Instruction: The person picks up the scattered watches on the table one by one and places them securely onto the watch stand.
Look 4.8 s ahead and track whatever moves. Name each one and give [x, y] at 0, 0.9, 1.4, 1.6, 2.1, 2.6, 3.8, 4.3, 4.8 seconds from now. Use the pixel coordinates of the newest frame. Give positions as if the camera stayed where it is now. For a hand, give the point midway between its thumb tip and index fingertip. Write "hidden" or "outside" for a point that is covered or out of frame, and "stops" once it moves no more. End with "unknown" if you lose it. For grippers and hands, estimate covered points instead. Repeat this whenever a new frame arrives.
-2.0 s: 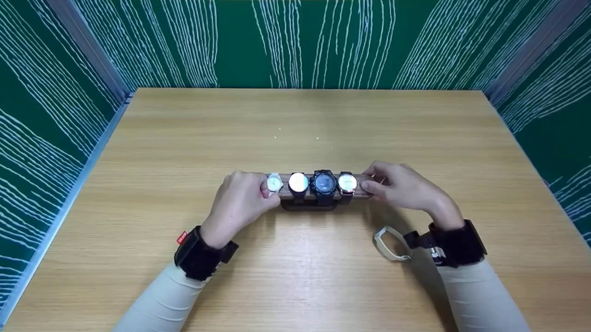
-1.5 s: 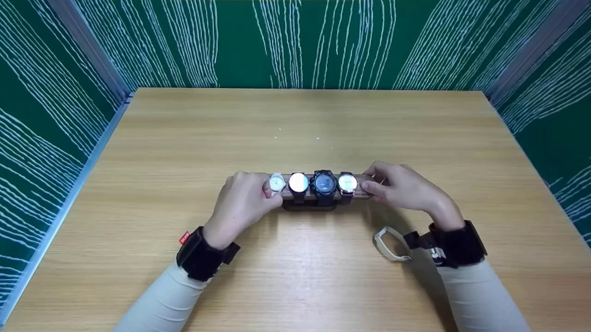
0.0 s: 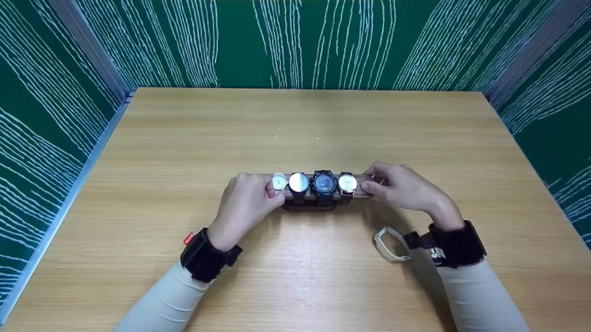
cream watch with beige strap: [392, 244] [392, 244] [392, 244] [392, 244] [392, 244] [392, 244] [354, 203] [326, 186] [314, 190]
left hand: [290, 197] [288, 192] [293, 182] [300, 185] [312, 196] [313, 198] [313, 185] [319, 189] [319, 197]
right hand: [374, 183] [373, 180] [391, 176] [391, 186] [398, 217] [396, 232] [373, 196] [348, 183] [337, 184]

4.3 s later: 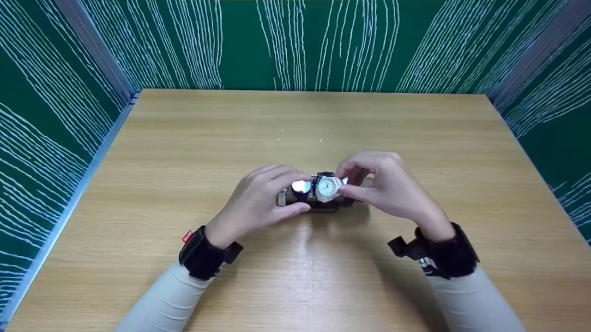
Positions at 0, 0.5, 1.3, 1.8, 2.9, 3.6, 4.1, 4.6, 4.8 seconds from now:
cream watch with beige strap: [329, 188] [317, 192] [318, 191] [318, 193] [316, 198] [314, 197] [295, 180] [261, 157] [257, 158]
left hand: [322, 191] [322, 198] [317, 193] [319, 191] [320, 197] [316, 197] [299, 179] [266, 158] [262, 159]
right hand: [351, 185] [340, 186] [339, 193] [338, 199] [338, 203] [334, 201] [367, 174] [379, 174] [378, 180]

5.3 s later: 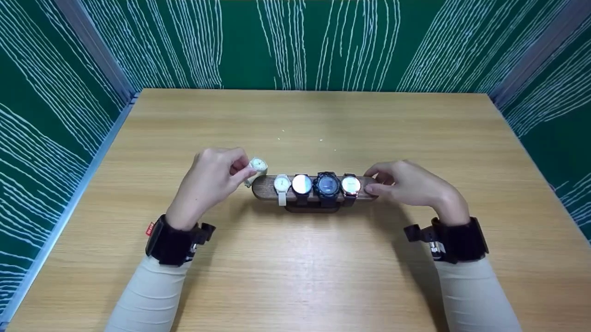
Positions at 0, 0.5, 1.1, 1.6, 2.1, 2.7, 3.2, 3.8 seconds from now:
cream watch with beige strap: [257, 169] [257, 177] [258, 181] [260, 182] [260, 183] [263, 184] stops
left hand: [264, 169] [264, 180] [264, 191] [266, 196] stops

